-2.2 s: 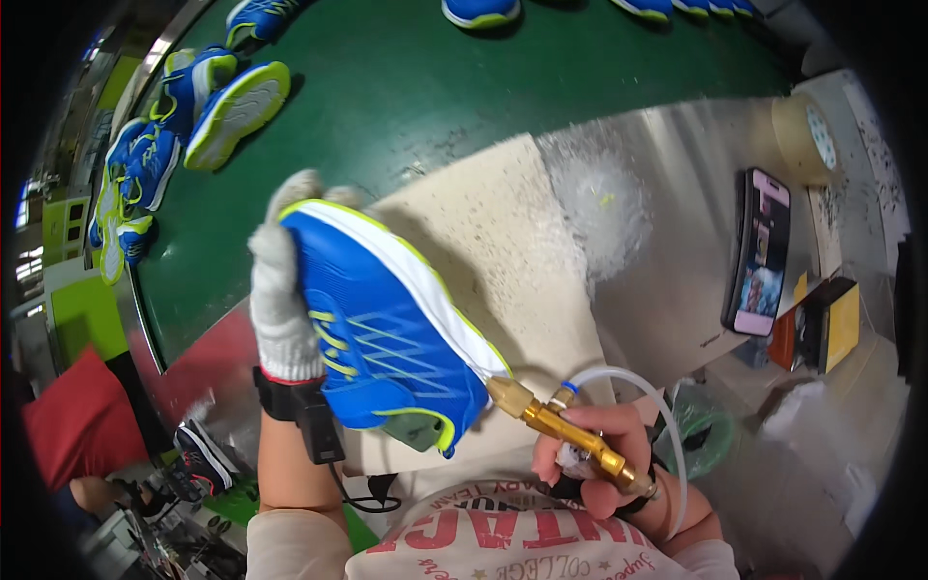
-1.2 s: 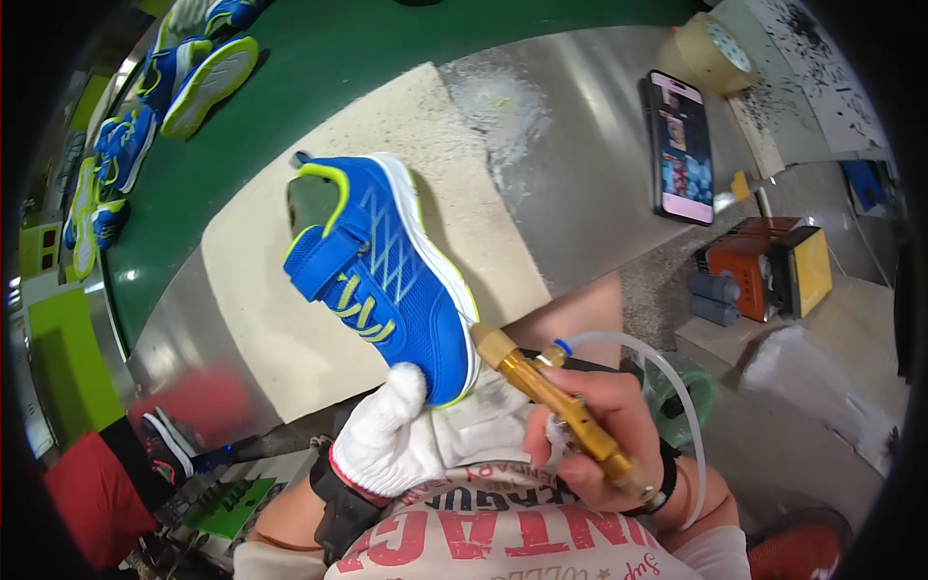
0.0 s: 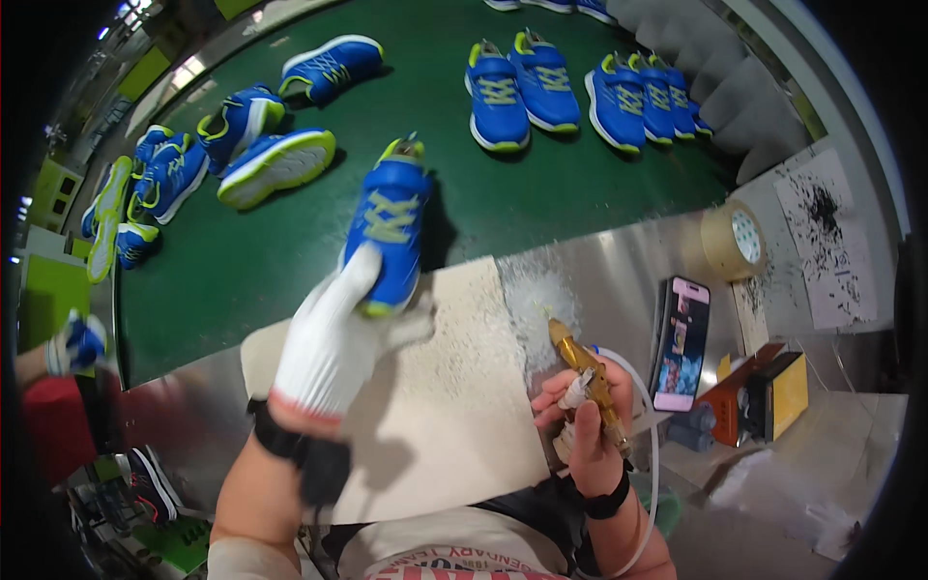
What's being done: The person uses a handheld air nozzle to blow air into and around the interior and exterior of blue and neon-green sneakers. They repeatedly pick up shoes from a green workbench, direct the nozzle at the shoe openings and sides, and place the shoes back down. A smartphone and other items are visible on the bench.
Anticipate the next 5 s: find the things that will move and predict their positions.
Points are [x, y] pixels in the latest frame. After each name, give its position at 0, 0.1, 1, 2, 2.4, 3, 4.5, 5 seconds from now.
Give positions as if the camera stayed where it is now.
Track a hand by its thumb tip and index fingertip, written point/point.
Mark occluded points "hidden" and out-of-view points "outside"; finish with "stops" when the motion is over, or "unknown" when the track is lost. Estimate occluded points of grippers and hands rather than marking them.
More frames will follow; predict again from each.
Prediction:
brass air nozzle with hose: [587, 380] [589, 369] [569, 396] [499, 482] [507, 470] [453, 530] [628, 522] [594, 533]
blue and neon-green sneaker: [387, 229] [400, 150] [476, 106] stops
blue and neon-green sneaker: [276, 167] [276, 167] [202, 287] [363, 391] [350, 395] [374, 446] [455, 405] [444, 400]
left hand: [362, 245]/[401, 255] [382, 165]/[411, 179] [176, 309]/[162, 297] [341, 368]/[361, 287] [255, 320]/[283, 295] [318, 507]/[376, 492] [517, 446]/[580, 437] [519, 448]/[581, 432]
right hand: [592, 408]/[592, 357] [589, 395]/[588, 352] [556, 415]/[574, 360] outside/[507, 471] [538, 533]/[508, 469] [436, 568]/[456, 509] [624, 579]/[640, 488] outside/[601, 509]

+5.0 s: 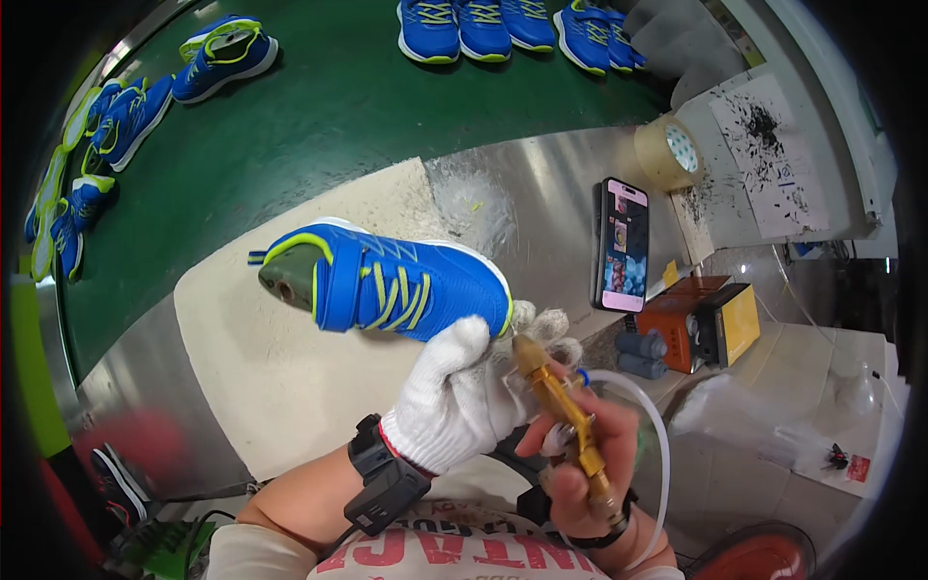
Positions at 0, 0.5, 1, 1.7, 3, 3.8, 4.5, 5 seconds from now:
brass air nozzle with hose: [566, 418] [580, 437] [446, 517] [708, 518] [497, 287] [528, 309] [514, 388] [472, 408]
blue and neon-green sneaker: [384, 283] [328, 329] [310, 357] [335, 415] [424, 26] [449, 44] stops
blue and neon-green sneaker: [225, 68] [225, 68] [225, 68] [225, 68] [225, 68] [202, 192] [374, 327] [316, 314]
left hand: [467, 323]/[532, 308] [342, 394]/[485, 365] [337, 407]/[440, 391] [303, 400]/[349, 376] [375, 59]/[383, 83] [198, 159]/[181, 137] [390, 333]/[401, 224] [220, 208]/[261, 182]
right hand: [551, 483]/[567, 391] [520, 547]/[576, 431] [437, 579]/[451, 511] [690, 579]/[724, 468] [468, 306]/[484, 243] [508, 326]/[516, 269] [564, 529]/[525, 362] [536, 484]/[468, 385]

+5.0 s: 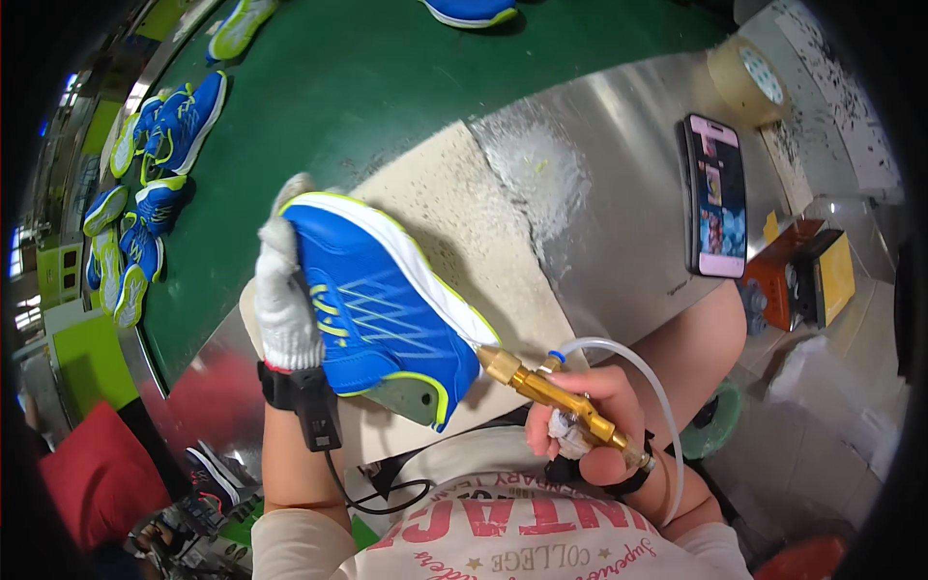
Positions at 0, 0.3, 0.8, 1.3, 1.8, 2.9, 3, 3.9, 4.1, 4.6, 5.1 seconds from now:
brass air nozzle with hose: [558, 403] [574, 380] [524, 471] [673, 464] [698, 457] [596, 286] [582, 299] [508, 378] [618, 239] [620, 220] [580, 256]
blue and neon-green sneaker: [384, 307] [382, 347] [408, 363] [493, 338] [471, 304] [379, 239] [378, 240] [387, 234] [389, 179] outside outside
blue and neon-green sneaker: [188, 123] [188, 123] [188, 123] [188, 123] [188, 123] [188, 123] [188, 123] [188, 123] [188, 123] [188, 123] [247, 104]
left hand: [259, 222]/[302, 181] [258, 342]/[304, 300] [364, 437]/[441, 405] [591, 394]/[634, 351] [539, 377]/[609, 352] [312, 317]/[394, 292] [314, 319]/[395, 294] [329, 308]/[412, 286] [316, 226]/[388, 210] [338, 1]/outside [269, 100]/[243, 67]
right hand: [621, 490]/[555, 374] [636, 407]/[547, 354] [506, 528]/[513, 435] [701, 536]/[672, 430] [658, 565]/[708, 461] [573, 326]/[596, 237] [565, 349]/[583, 253] [500, 498]/[509, 335] [620, 301]/[614, 214] [645, 242]/[619, 205] [560, 280]/[582, 211]

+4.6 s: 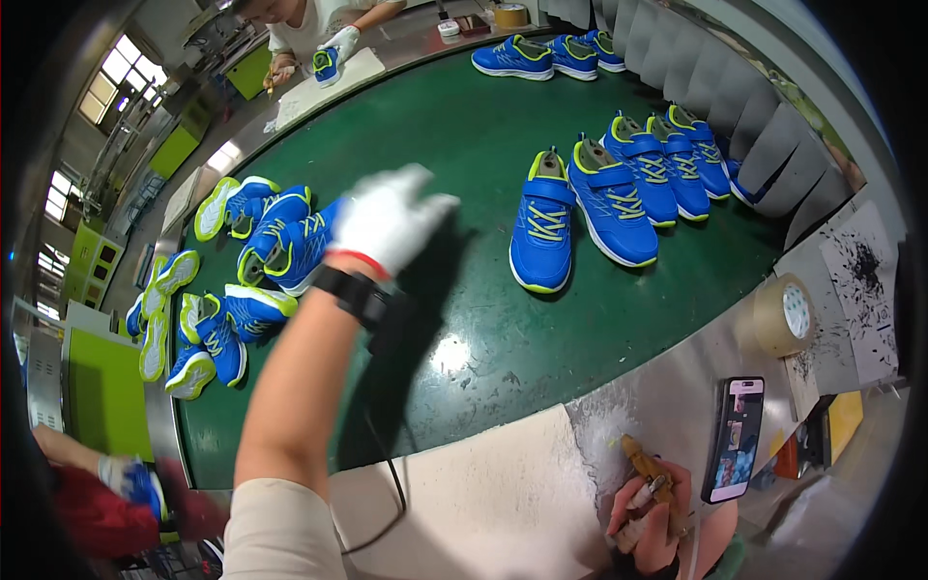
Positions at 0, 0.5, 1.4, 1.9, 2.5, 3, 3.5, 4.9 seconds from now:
brass air nozzle with hose: [652, 483] [618, 505] outside outside outside outside outside [650, 496]
blue and neon-green sneaker: [304, 249] [339, 298] outside [509, 539] [452, 549] [517, 571] [575, 568] [531, 211]
left hand: [446, 209]/[427, 172] [375, 314]/[353, 270] outside/[597, 564] [466, 512]/[500, 450] outside/[415, 558] outside outside/[668, 573] [294, 345]/[287, 311]
right hand: [665, 508]/[654, 463] [600, 520]/[626, 475] outside outside outside outside outside [647, 517]/[653, 476]

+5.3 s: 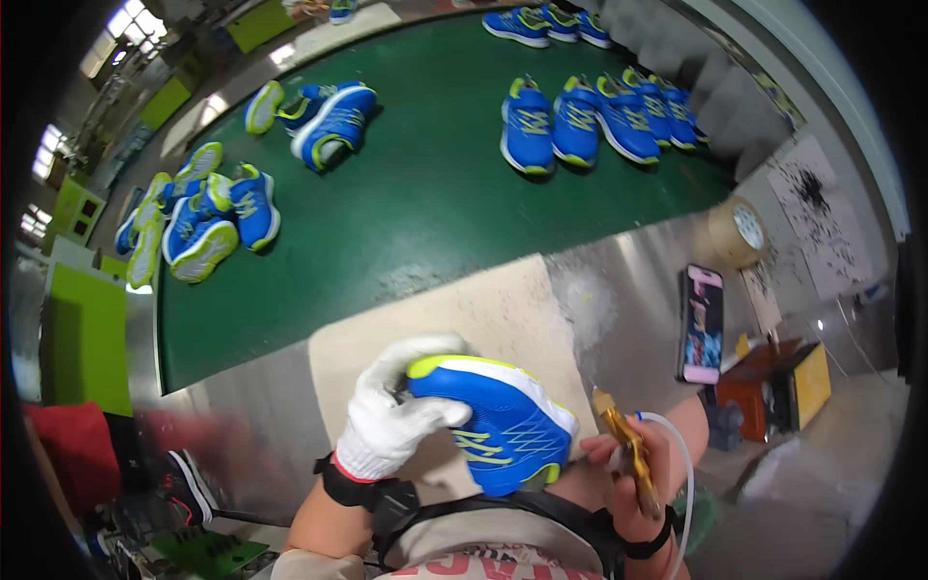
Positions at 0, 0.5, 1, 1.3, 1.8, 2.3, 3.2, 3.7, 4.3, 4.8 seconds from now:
brass air nozzle with hose: [629, 452] [660, 474] [612, 470] [632, 460] [584, 512] [665, 526] [670, 528] [668, 507] [653, 373] [641, 373]
blue and neon-green sneaker: [496, 420] [590, 420] [509, 384] [451, 406] [471, 426] [555, 442] [565, 437] [606, 391] [515, 211] [537, 140]
left hand: [458, 407]/[436, 337] [597, 448]/[626, 360] [485, 309]/[505, 259] [404, 325]/[429, 304] [428, 490]/[457, 475] [543, 511]/[588, 497] [589, 512]/[611, 492] [647, 400]/[687, 413] [515, 221]/[533, 238] [423, 92]/[404, 51]
right hand: [620, 490]/[629, 423] [650, 578]/[673, 463] [643, 553]/[619, 455] [677, 493]/[620, 447] [563, 568]/[584, 479] [673, 574]/[661, 506] [686, 572]/[668, 512] [629, 564]/[677, 493] [659, 391]/[647, 357] [643, 390]/[634, 355]

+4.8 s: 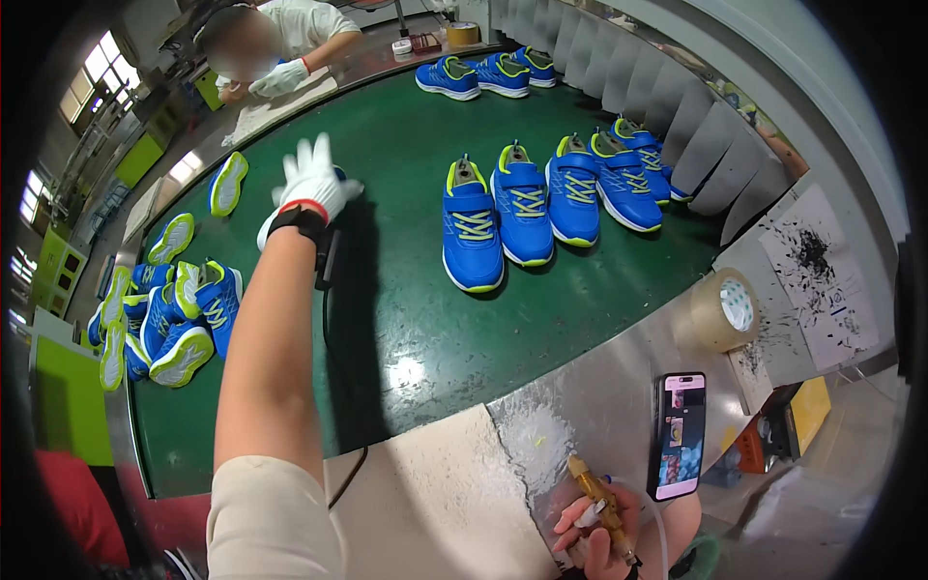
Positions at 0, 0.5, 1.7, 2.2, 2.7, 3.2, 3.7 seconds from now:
brass air nozzle with hose: [600, 507] [591, 516] outside [561, 578] outside outside outside
blue and neon-green sneaker: [302, 207] [342, 462] [434, 515] [378, 532] [402, 542] [489, 572] [536, 553]
left hand: [349, 188]/[324, 140] [317, 449]/[284, 369] [364, 477]/[405, 399] [303, 506]/[342, 483] outside outside [576, 555]/[627, 538]
right hand: [599, 531]/[595, 484] [576, 532]/[592, 482] outside/[543, 574] outside/[553, 567] outside outside outside

